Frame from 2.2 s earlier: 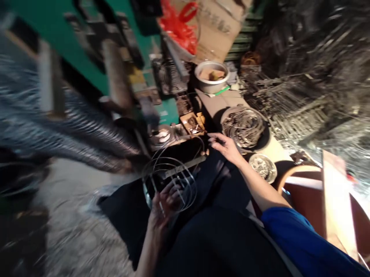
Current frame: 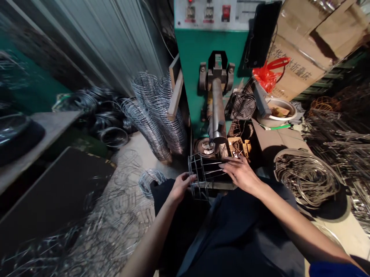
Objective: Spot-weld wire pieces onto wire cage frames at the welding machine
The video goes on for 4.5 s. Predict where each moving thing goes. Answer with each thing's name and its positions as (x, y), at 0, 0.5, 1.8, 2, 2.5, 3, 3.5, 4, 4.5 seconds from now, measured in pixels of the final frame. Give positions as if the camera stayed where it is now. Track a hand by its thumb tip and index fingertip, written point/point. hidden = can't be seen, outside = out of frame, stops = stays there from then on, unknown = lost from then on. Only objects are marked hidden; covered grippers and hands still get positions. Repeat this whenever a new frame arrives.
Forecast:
wire cage frame with hoops: (203, 175) (200, 167) (198, 158) (199, 164) (228, 204) (219, 198) (215, 193) (213, 174) (210, 179)
left hand: (196, 175)/(195, 176) (193, 169)/(193, 169) (191, 156)/(191, 159) (191, 164)/(192, 164) (206, 213)/(210, 183) (201, 198)/(209, 185) (207, 195)/(205, 186) (210, 181)/(201, 173) (204, 180)/(196, 173)
right hand: (226, 170)/(220, 168) (222, 164)/(217, 164) (225, 152)/(222, 152) (234, 157)/(232, 158) (250, 174)/(242, 184) (250, 187)/(254, 194) (248, 186)/(244, 185) (307, 230)/(313, 237) unknown

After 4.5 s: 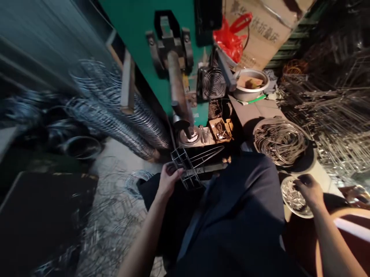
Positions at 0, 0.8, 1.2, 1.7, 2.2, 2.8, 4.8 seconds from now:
wire cage frame with hoops: (191, 166) (180, 163) (174, 160) (170, 158) (168, 154) (169, 148) hidden
left hand: (183, 169)/(176, 164) (169, 164)/(165, 160) (164, 162)/(160, 157) (161, 157)/(157, 153) (160, 156)/(156, 151) (160, 146)/(156, 144) unknown

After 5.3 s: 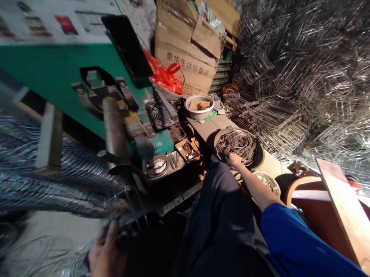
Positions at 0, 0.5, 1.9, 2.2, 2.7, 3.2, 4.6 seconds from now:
wire cage frame: hidden (135, 208) (136, 201) (135, 199) (133, 193) (131, 189) (139, 184)
U-shaped wire piece: hidden hidden (158, 188) (154, 186) (153, 178) (152, 175) hidden
right hand: (224, 157)/(227, 156) (225, 139)/(224, 137) (164, 180)/(182, 177) (162, 177)/(179, 174) (162, 170)/(178, 167) (161, 167)/(177, 166) (229, 157)/(229, 156)

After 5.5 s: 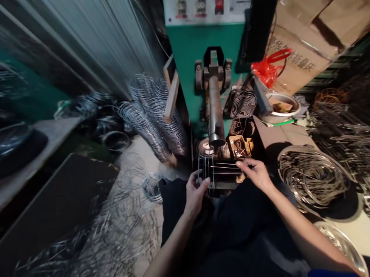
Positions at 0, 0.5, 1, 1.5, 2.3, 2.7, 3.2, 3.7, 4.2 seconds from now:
wire cage frame: (206, 172) (206, 167) (206, 168) (208, 168) (203, 208) (206, 205) (204, 176) (206, 170) (207, 167)
U-shaped wire piece: (225, 173) (225, 167) (225, 165) (225, 164) (245, 214) (230, 205) (227, 171) (224, 162) (223, 156)
U-shaped wire piece: (225, 164) (223, 160) (223, 158) (224, 160) (232, 186) (227, 187) (225, 181) (225, 170) (226, 166)
left hand: (209, 179)/(202, 171) (209, 173)/(202, 167) (210, 171)/(203, 165) (211, 169)/(204, 163) (181, 194)/(189, 179) (204, 218)/(201, 205) (201, 188)/(198, 181) (208, 181)/(200, 171) (209, 176)/(201, 165)
right hand: (239, 164)/(249, 173) (232, 158)/(244, 166) (231, 155)/(246, 161) (232, 154)/(247, 159) (247, 186)/(242, 177) (246, 193)/(247, 193) (241, 175)/(251, 173) (234, 160)/(248, 164) (232, 154)/(246, 157)

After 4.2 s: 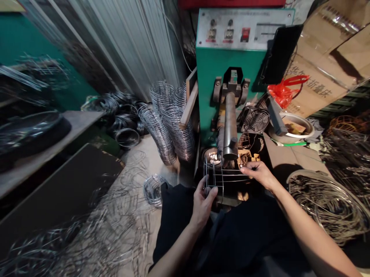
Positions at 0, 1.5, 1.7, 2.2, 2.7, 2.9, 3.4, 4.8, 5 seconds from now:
wire cage frame: (214, 178) (216, 177) (216, 175) (216, 172) (219, 185) (220, 215) (241, 270) outside outside
U-shaped wire piece: (231, 170) (233, 172) (233, 170) (233, 166) (240, 177) (233, 187) (234, 211) (238, 228) (241, 230)
U-shaped wire piece: (234, 181) (234, 178) (233, 177) (233, 172) (240, 185) (242, 202) (245, 217) (252, 235) (253, 236)
left hand: (216, 188)/(207, 175) (218, 183)/(210, 173) (218, 180)/(210, 170) (218, 175)/(211, 167) (219, 188)/(212, 181) (222, 222)/(221, 217) (211, 225)/(213, 220) (215, 258)/(206, 271) (218, 257)/(209, 270)
right hand: (241, 169)/(254, 175) (242, 167)/(252, 177) (242, 166)/(251, 174) (241, 161)/(250, 171) (256, 176)/(262, 174) (257, 187)/(260, 188) (246, 197)/(245, 199) (247, 208)/(240, 202) (247, 208)/(239, 200)

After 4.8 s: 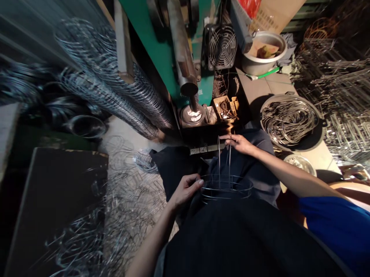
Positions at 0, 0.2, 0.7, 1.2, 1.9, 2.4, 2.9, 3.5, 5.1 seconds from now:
wire cage frame: (226, 187) (227, 187) (227, 187) (228, 187) (212, 181) (218, 189) (220, 192) (219, 186) (215, 173)
U-shaped wire piece: (219, 158) (221, 158) (225, 156) (227, 157) (207, 143) (204, 138) (207, 141) (202, 131) (196, 116)
U-shaped wire piece: (230, 158) (231, 158) (234, 156) (238, 157) (208, 140) (205, 136) (208, 139) (203, 129) (197, 113)
left hand: (203, 181)/(200, 191) (205, 180)/(201, 190) (208, 180)/(203, 188) (208, 178)/(203, 184) (194, 149)/(194, 145) (193, 144)/(196, 144) (195, 146)/(197, 146) (189, 139)/(192, 141) (184, 122)/(186, 126)
right hand: (225, 142)/(219, 140) (225, 142)/(219, 139) (232, 144)/(227, 143) (234, 140)/(230, 141) (215, 143)/(214, 143) (216, 140)/(211, 136) (217, 142)/(211, 139) (213, 133)/(211, 131) (209, 115)/(208, 118)

